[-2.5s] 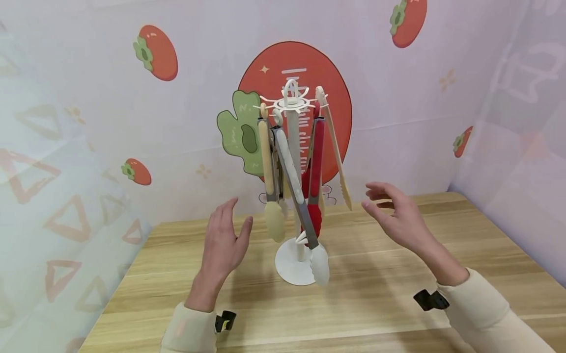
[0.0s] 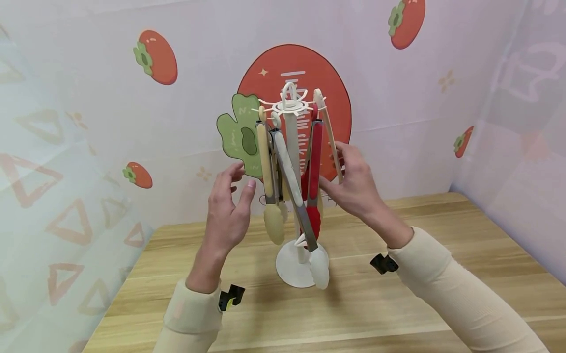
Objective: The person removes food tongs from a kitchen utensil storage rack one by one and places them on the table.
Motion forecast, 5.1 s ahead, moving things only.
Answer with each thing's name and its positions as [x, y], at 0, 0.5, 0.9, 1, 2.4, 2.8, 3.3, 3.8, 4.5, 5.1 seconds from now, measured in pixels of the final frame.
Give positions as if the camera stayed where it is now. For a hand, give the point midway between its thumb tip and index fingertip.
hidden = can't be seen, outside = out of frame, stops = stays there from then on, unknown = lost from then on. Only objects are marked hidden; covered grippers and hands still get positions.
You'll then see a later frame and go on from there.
beige plastic tongs: [333, 151] [335, 150] [334, 151] [335, 151] [353, 150] [366, 180] [383, 208] [400, 225] [409, 236] [410, 239]
right hand: [317, 160] [319, 157] [318, 155] [318, 156] [342, 155] [357, 181] [374, 208] [392, 225] [400, 234] [400, 234]

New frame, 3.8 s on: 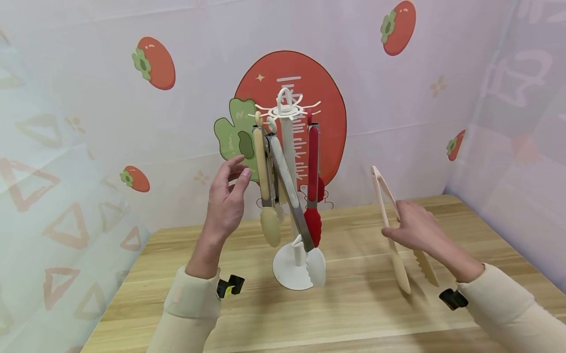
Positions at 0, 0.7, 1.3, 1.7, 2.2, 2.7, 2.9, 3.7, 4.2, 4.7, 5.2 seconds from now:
beige plastic tongs: [394, 227] [403, 237] [404, 240] [406, 243] [405, 246] [405, 248] stops
left hand: [241, 164] [243, 164] [244, 164] [245, 162] [248, 162] [252, 164] [253, 164] [259, 165] [262, 166] [264, 170] [264, 172]
right hand: [387, 226] [395, 235] [394, 235] [398, 242] [396, 244] [394, 246] [393, 245] [384, 235] [375, 235] [367, 236] [364, 236]

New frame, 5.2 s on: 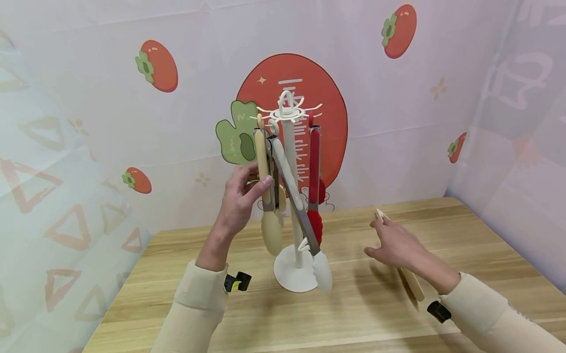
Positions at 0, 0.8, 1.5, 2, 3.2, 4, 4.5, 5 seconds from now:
pale yellow and steel tongs: [266, 185] [265, 186] [260, 183] [251, 184] [240, 202] [230, 220] [218, 235] [206, 249]
left hand: [265, 173] [264, 171] [258, 168] [248, 168] [239, 188] [229, 208] [217, 221] [206, 236]
right hand: [365, 238] [362, 239] [358, 230] [354, 223] [339, 203] [336, 187] [335, 181] [332, 178]

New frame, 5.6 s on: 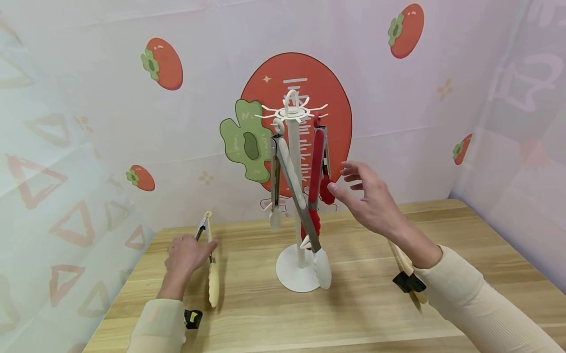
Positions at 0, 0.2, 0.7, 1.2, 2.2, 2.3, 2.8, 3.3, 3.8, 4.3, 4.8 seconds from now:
pale yellow and steel tongs: [200, 258] [198, 261] [197, 267] [198, 270] [196, 274] stops
left hand: [202, 247] [201, 249] [199, 255] [199, 256] [199, 260] [199, 260] [204, 246] [214, 236] [224, 226] [229, 219] [234, 212]
right hand: [333, 176] [333, 176] [330, 173] [326, 172] [327, 166] [327, 165] [319, 166] [313, 167] [312, 170] [314, 169] [319, 167]

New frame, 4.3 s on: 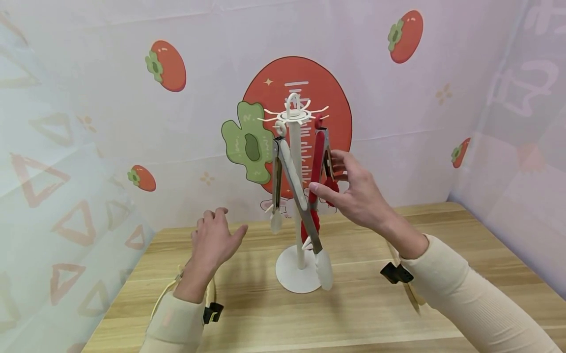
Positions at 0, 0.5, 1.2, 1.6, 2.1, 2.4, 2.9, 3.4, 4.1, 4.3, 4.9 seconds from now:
red and steel tongs: [321, 181] [327, 180] [338, 173] [346, 174] [354, 183] [358, 189] [361, 197] [362, 210] [364, 235] [365, 240] [363, 252]
left hand: [230, 219] [235, 213] [242, 207] [242, 205] [243, 206] [244, 206] [245, 206] [248, 203] [258, 190] stops
right hand: [315, 170] [320, 168] [332, 162] [342, 163] [350, 172] [352, 178] [353, 185] [353, 199] [352, 223] [353, 229] [349, 238]

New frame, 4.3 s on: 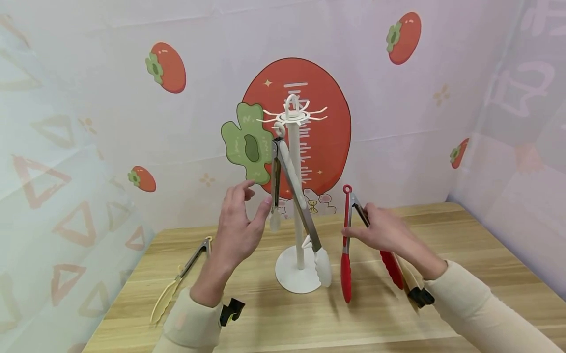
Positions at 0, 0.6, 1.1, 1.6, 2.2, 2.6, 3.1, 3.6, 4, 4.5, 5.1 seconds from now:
red and steel tongs: [363, 240] [361, 252] [361, 256] [360, 260] [361, 264] [360, 266] stops
left hand: [258, 190] [260, 190] [262, 188] [264, 187] [270, 186] [275, 186] [281, 184] [281, 184] [284, 184] stops
right hand: [352, 229] [348, 238] [347, 243] [347, 247] [347, 257] [346, 259] [346, 260] [346, 261] [346, 251] stops

